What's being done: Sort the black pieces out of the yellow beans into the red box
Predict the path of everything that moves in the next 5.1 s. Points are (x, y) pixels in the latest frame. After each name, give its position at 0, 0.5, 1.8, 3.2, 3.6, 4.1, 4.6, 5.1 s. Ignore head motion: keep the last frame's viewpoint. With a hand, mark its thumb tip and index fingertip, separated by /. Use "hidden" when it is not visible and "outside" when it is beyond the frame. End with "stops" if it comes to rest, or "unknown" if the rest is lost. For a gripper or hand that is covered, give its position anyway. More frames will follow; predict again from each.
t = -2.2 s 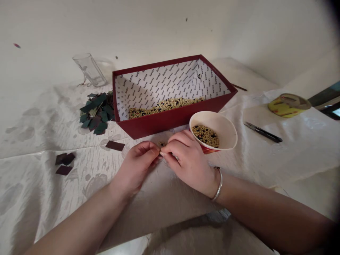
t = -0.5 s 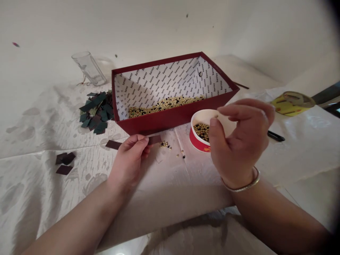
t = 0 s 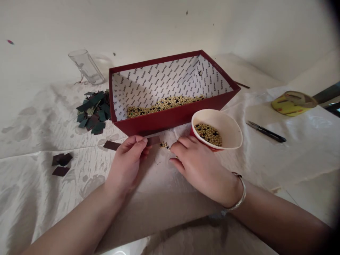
small dark brown rectangular strip: (153, 141) (155, 142) (156, 143) (158, 146) (161, 153) (160, 153) (156, 144) (154, 143)
left hand: (148, 139)/(146, 144) (150, 141)/(148, 147) (151, 141)/(148, 147) (153, 143)/(150, 150) (161, 148)/(159, 158) (161, 148)/(157, 157) (151, 142)/(149, 149) (149, 141)/(147, 146)
right hand: (173, 158)/(173, 157) (178, 155)/(175, 158) (221, 121)/(229, 110) (167, 150)/(165, 152) (164, 151)/(166, 157) (165, 153)/(166, 160) (192, 145)/(193, 146) (175, 155)/(171, 158)

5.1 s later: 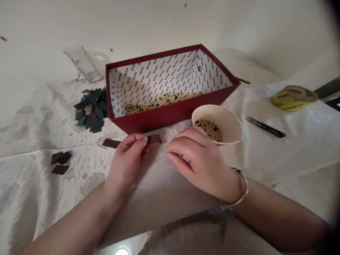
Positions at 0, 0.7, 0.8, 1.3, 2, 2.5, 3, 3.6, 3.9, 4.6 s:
small dark brown rectangular strip: (153, 140) (155, 141) (155, 141) (158, 148) (160, 149) (157, 141) (152, 138) (153, 139) (153, 139) (157, 150)
left hand: (148, 138)/(145, 143) (150, 139)/(148, 146) (150, 139)/(149, 148) (156, 143)/(154, 153) (158, 144)/(155, 154) (151, 139)/(149, 147) (147, 137)/(146, 142) (148, 137)/(145, 142) (148, 138)/(146, 142) (159, 145)/(156, 153)
right hand: (174, 151)/(169, 155) (166, 147)/(166, 150) (163, 146)/(164, 148) (163, 146)/(164, 150) (164, 146)/(165, 151) (224, 116)/(231, 105) (167, 148)/(162, 148) (165, 145)/(163, 145) (166, 145)/(166, 148) (159, 149)/(163, 155)

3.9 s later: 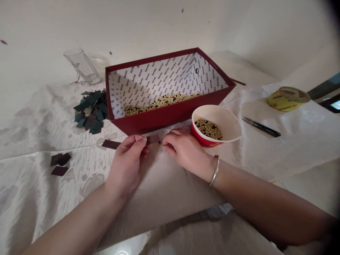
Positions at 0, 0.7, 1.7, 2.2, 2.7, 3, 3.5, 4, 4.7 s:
small dark brown rectangular strip: (152, 140) (157, 150) (153, 140) (156, 143) (160, 150) (160, 151) (151, 140) (152, 139) (155, 144)
left hand: (147, 138)/(145, 143) (159, 145)/(155, 153) (148, 139)/(147, 144) (151, 140)/(149, 147) (160, 146)/(157, 155) (161, 146)/(157, 156) (146, 137)/(144, 142) (147, 137)/(145, 142) (151, 143)/(149, 150)
right hand: (165, 145)/(165, 148) (158, 149)/(163, 155) (171, 156)/(173, 158) (170, 151)/(170, 155) (166, 149)/(167, 155) (164, 149)/(166, 156) (214, 116)/(215, 115) (168, 152)/(165, 152) (162, 147)/(163, 150)

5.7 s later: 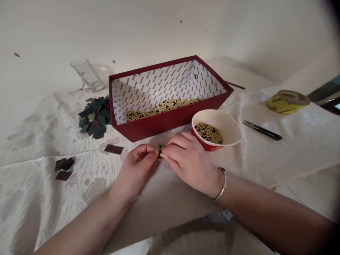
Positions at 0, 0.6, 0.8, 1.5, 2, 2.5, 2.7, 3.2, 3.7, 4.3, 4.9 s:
small dark brown rectangular strip: (160, 154) (158, 147) (155, 145) (155, 145) (158, 149) (159, 153) (159, 153) (153, 144) stops
left hand: (159, 151)/(157, 158) (152, 144)/(150, 153) (150, 143)/(147, 149) (150, 143)/(147, 148) (153, 147)/(151, 155) (158, 149)/(156, 157) (158, 149)/(156, 157) (147, 142)/(146, 147) (149, 143)/(147, 148) stops
right hand: (162, 154)/(165, 157) (219, 120)/(221, 114) (202, 134)/(199, 132) (169, 148)/(167, 150) (167, 147)/(166, 152) (162, 151)/(164, 157) (162, 151)/(164, 157) (224, 116)/(225, 112) (180, 156)/(179, 154) (180, 158)/(180, 157) (170, 158)/(168, 160)

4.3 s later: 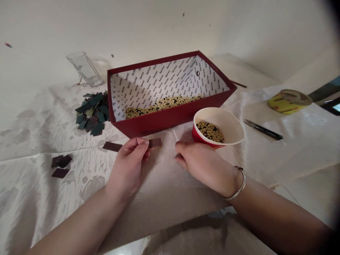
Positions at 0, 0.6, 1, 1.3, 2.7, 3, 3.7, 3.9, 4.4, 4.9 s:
small dark brown rectangular strip: (155, 143) (155, 143) (156, 145) (158, 149) (154, 142) (159, 151) (163, 151) (152, 142) stops
left hand: (150, 141)/(148, 146) (150, 141)/(148, 146) (151, 141)/(150, 150) (156, 146)/(154, 155) (149, 141)/(148, 146) (158, 147)/(155, 155) (157, 146)/(155, 156) (146, 140)/(146, 146) stops
right hand: (180, 156)/(180, 155) (170, 156)/(167, 158) (165, 147)/(164, 151) (163, 148)/(163, 154) (169, 155)/(168, 158) (162, 154)/(164, 158) (171, 145)/(172, 151) (202, 130)/(201, 132) (168, 151)/(162, 151) (164, 149)/(162, 152)

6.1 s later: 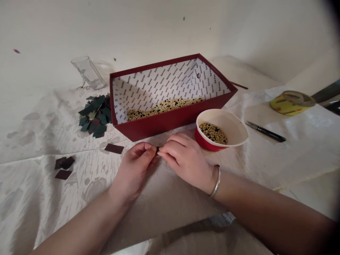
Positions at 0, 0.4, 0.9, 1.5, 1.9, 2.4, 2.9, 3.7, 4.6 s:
small dark brown rectangular strip: (158, 151) (155, 146) (155, 145) (158, 147) (161, 154) (156, 144) (149, 142) (158, 153) (153, 142)
left hand: (157, 148)/(155, 156) (151, 143)/(148, 150) (150, 142)/(148, 148) (154, 146)/(152, 153) (160, 150)/(157, 160) (152, 143)/(148, 147) (145, 141)/(145, 144) (159, 149)/(156, 157) (147, 142)/(146, 147)
right hand: (160, 151)/(164, 156) (196, 137)/(193, 138) (172, 153)/(169, 155) (166, 153)/(166, 157) (161, 156)/(165, 162) (230, 117)/(227, 121) (165, 157)/(164, 157) (161, 154)/(162, 158) (216, 123)/(216, 122)

